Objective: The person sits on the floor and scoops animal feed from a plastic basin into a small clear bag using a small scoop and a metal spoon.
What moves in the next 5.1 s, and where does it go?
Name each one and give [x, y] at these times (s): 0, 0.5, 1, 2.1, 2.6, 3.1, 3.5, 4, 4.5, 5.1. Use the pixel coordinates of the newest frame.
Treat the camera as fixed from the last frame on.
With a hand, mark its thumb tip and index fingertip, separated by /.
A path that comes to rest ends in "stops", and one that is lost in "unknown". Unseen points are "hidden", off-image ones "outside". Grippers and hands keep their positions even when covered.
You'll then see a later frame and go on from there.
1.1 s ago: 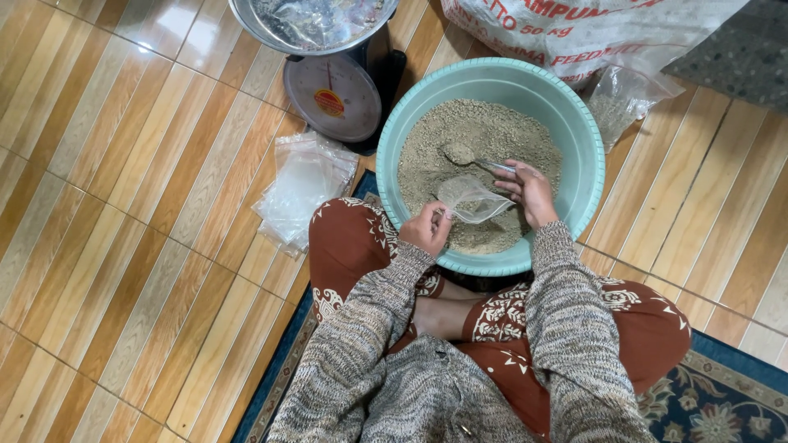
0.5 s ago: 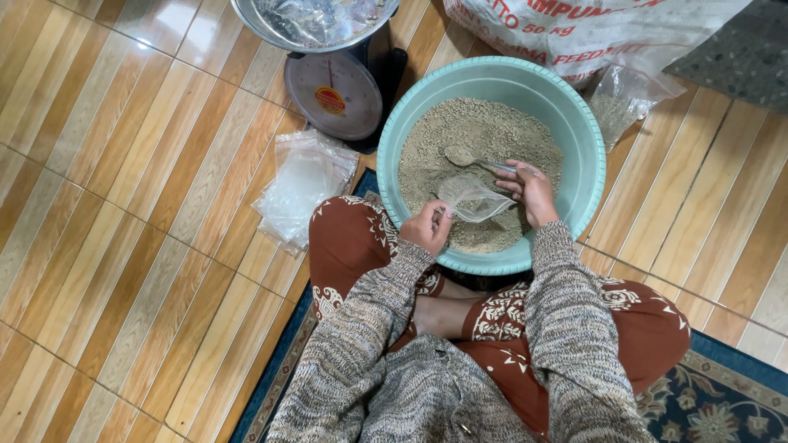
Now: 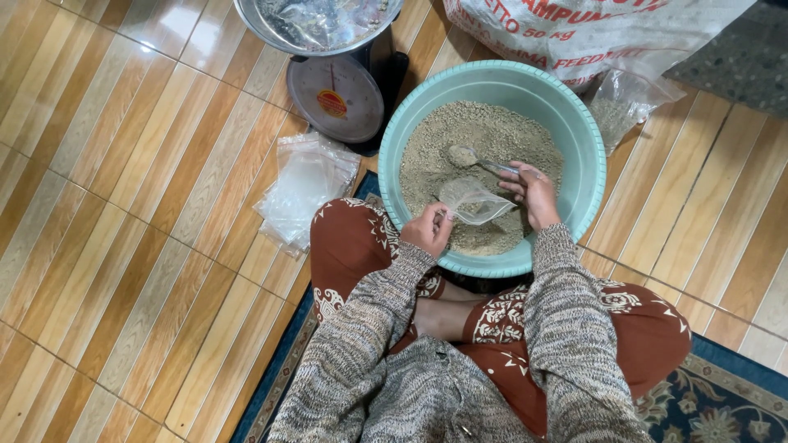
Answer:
metal spoon: [484, 162] [489, 158] [547, 174] [486, 199] [492, 200] [541, 169] [505, 154] [482, 173] stops
right hand: [523, 168]/[513, 161] [530, 164]/[518, 157] [610, 169]/[582, 175] [487, 202]/[484, 198] [508, 204]/[500, 199] [583, 176]/[571, 169] [533, 169]/[525, 157] [516, 175]/[505, 169] [526, 174]/[513, 168] [523, 174]/[511, 168]

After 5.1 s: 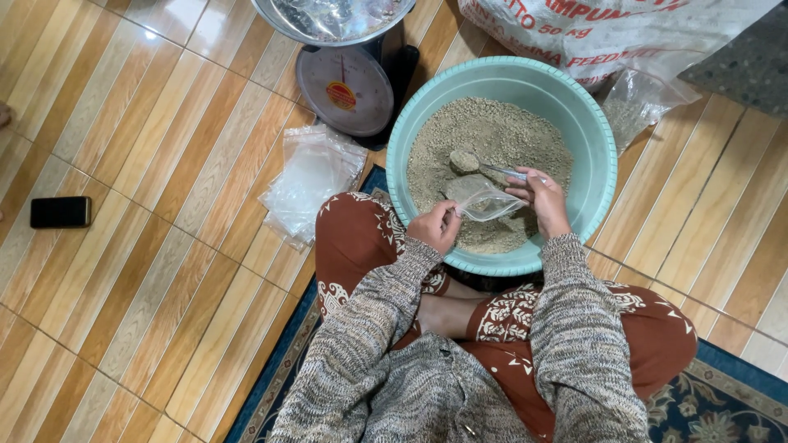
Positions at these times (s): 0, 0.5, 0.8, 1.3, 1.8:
metal spoon: [488, 167] [490, 170] [523, 167] [541, 198] [515, 202]
right hand: [533, 171]/[522, 165] [534, 173]/[523, 166] [572, 166]/[554, 160] [608, 181]/[586, 190] [546, 185]/[536, 195]

